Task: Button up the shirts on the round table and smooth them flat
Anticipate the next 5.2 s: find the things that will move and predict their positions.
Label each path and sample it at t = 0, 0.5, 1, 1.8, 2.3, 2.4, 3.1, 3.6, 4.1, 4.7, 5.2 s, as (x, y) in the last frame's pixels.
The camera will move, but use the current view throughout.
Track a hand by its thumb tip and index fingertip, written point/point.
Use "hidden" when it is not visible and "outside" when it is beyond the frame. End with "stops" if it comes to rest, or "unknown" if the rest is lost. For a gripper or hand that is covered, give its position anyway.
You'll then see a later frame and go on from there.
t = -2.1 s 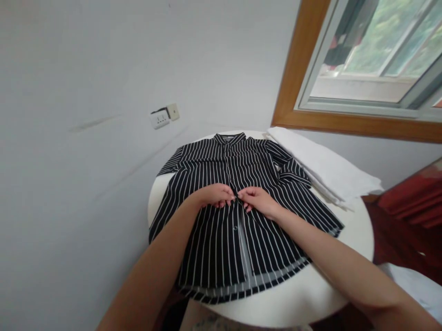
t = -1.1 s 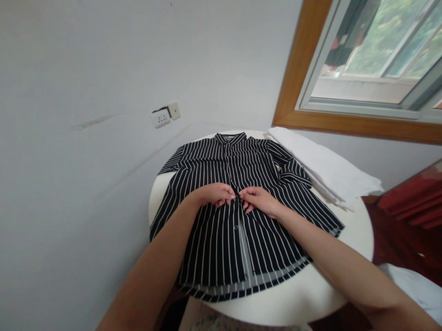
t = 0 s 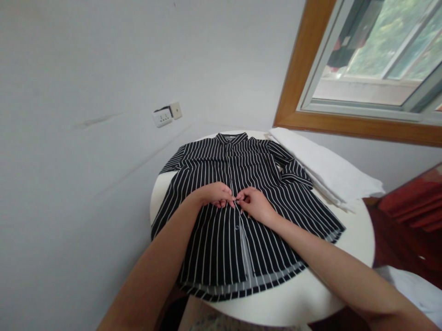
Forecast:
black shirt with white stripes: (235, 191) (235, 192) (235, 191) (235, 192) (235, 191) (235, 191) (236, 191) (236, 191) (235, 192) (237, 189) (235, 180)
left hand: (236, 200)/(232, 206) (234, 202)/(231, 204) (234, 202)/(231, 201) (233, 203)/(229, 203) (234, 202)/(227, 202) (234, 202)/(227, 202) (234, 201)/(230, 201) (236, 199)/(230, 201) (224, 172)/(223, 173) (228, 177)/(227, 170) (227, 170)/(224, 161)
right hand: (240, 202)/(237, 200) (242, 204)/(238, 203) (240, 202)/(239, 202) (241, 204)/(238, 203) (241, 202)/(237, 202) (238, 201)/(238, 202) (238, 194)/(241, 202) (238, 194)/(241, 202) (247, 183)/(244, 187) (245, 190)/(248, 175) (246, 182)/(248, 170)

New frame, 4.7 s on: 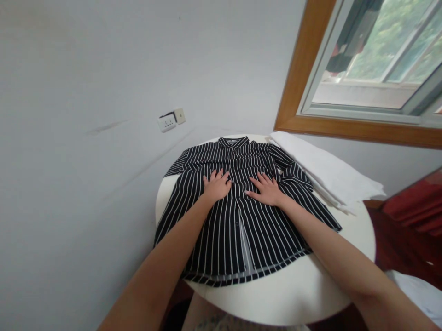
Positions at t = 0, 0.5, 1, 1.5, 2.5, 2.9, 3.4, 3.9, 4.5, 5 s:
black shirt with white stripes: (238, 191) (237, 183) (238, 186) stops
left hand: (230, 180)/(229, 173) (229, 173)/(226, 165) (241, 204)/(235, 207) (244, 213)/(238, 212) (247, 209)/(237, 218) (245, 210)/(240, 219) (243, 211)/(240, 219) (242, 212)/(241, 219) (243, 214)/(238, 223) (242, 216)/(239, 221)
right hand: (247, 192)/(250, 178) (247, 185)/(250, 173) (248, 201)/(247, 203) (249, 215)/(249, 215) (251, 202)/(249, 205) (247, 209)/(246, 209) (245, 211)/(243, 211) stops

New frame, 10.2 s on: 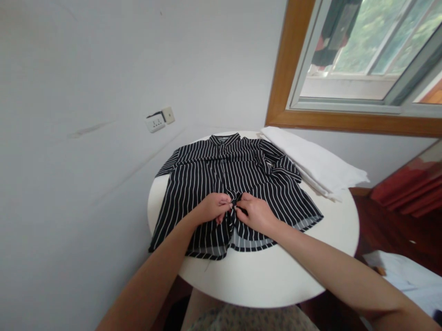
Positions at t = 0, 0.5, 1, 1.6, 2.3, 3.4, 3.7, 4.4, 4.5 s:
black shirt with white stripes: (229, 183) (229, 184) (228, 184) (229, 185) (229, 186) (232, 204) (232, 208) (230, 214) (231, 216)
left hand: (233, 206)/(229, 211) (233, 206)/(229, 211) (234, 207)/(229, 214) (240, 216)/(231, 226) (223, 221)/(226, 241) (223, 247)/(216, 221) (221, 257)/(216, 229) (221, 194)/(223, 182) (222, 194)/(221, 183)
right hand: (237, 209)/(239, 211) (236, 203)/(237, 207) (236, 199)/(241, 209) (235, 198)/(241, 207) (239, 200)/(242, 211) (261, 216)/(264, 204) (239, 199)/(240, 185) (242, 217)/(243, 196) unknown

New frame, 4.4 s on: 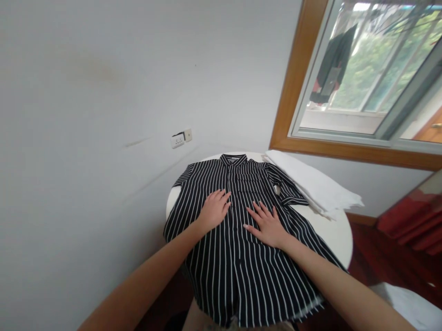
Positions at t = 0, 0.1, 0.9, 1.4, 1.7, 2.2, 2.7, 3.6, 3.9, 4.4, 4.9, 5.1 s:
black shirt with white stripes: (236, 223) (236, 226) (239, 234) (242, 232) (242, 236) (239, 231) stops
left hand: (230, 204)/(231, 194) (230, 205)/(229, 196) (236, 242)/(234, 220) (236, 193)/(231, 198) (229, 181)/(226, 175) (230, 180)/(225, 175) (227, 181)/(225, 176) (224, 183)/(221, 177) (214, 186)/(213, 176) (180, 182)/(176, 179) (170, 186)/(171, 192) (176, 176)/(173, 179)

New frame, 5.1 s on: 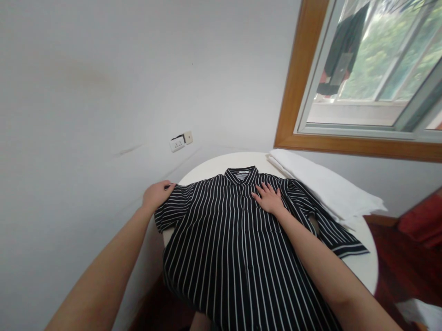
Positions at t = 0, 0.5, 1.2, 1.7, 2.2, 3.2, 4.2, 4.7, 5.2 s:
black shirt with white stripes: (247, 243) (249, 243) (246, 244) (248, 245) (248, 243) (246, 245) (241, 244) (232, 241) (234, 242)
left hand: (175, 185)/(173, 187) (229, 187)/(225, 194) (198, 200)/(189, 203) (243, 183)/(246, 189) (208, 183)/(210, 180) (198, 184)/(195, 188) (211, 189)/(205, 183) (233, 187)/(233, 181) (235, 190)/(233, 183)

